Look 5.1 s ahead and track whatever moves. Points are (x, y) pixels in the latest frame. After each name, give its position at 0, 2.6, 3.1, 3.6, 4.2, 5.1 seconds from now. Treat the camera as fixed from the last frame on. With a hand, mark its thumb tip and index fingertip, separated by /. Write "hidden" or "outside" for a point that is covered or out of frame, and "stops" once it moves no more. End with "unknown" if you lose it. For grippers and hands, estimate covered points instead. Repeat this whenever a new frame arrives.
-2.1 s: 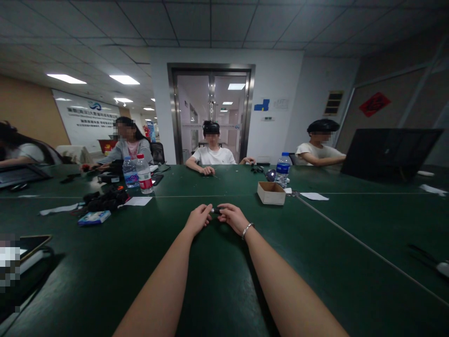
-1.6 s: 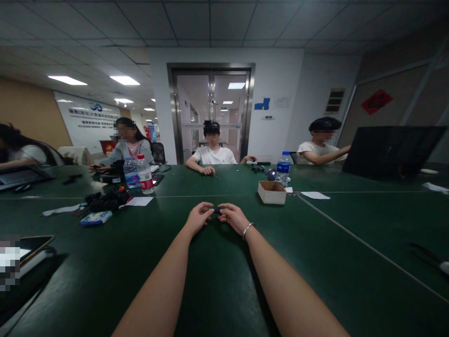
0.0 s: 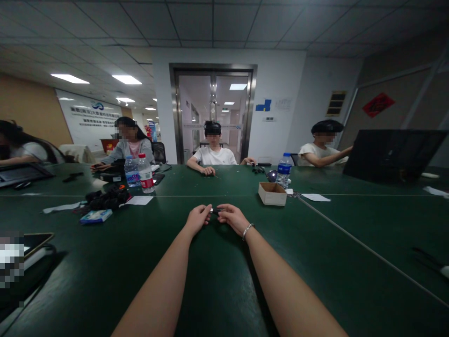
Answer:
small black gadget with a metal tip: (215, 211) (328, 265) (231, 213) (223, 209) (216, 211) (214, 210)
right hand: (218, 214)/(218, 208) (341, 285)/(333, 279) (229, 222)/(228, 216) (220, 215)/(219, 209) (215, 217)/(214, 209) (218, 211)/(217, 206)

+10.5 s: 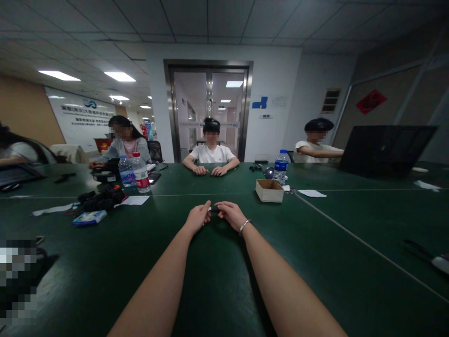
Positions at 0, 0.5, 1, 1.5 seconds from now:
left hand: (211, 203)/(209, 212) (211, 206)/(211, 203) (210, 205)/(211, 203) (211, 206)/(208, 209)

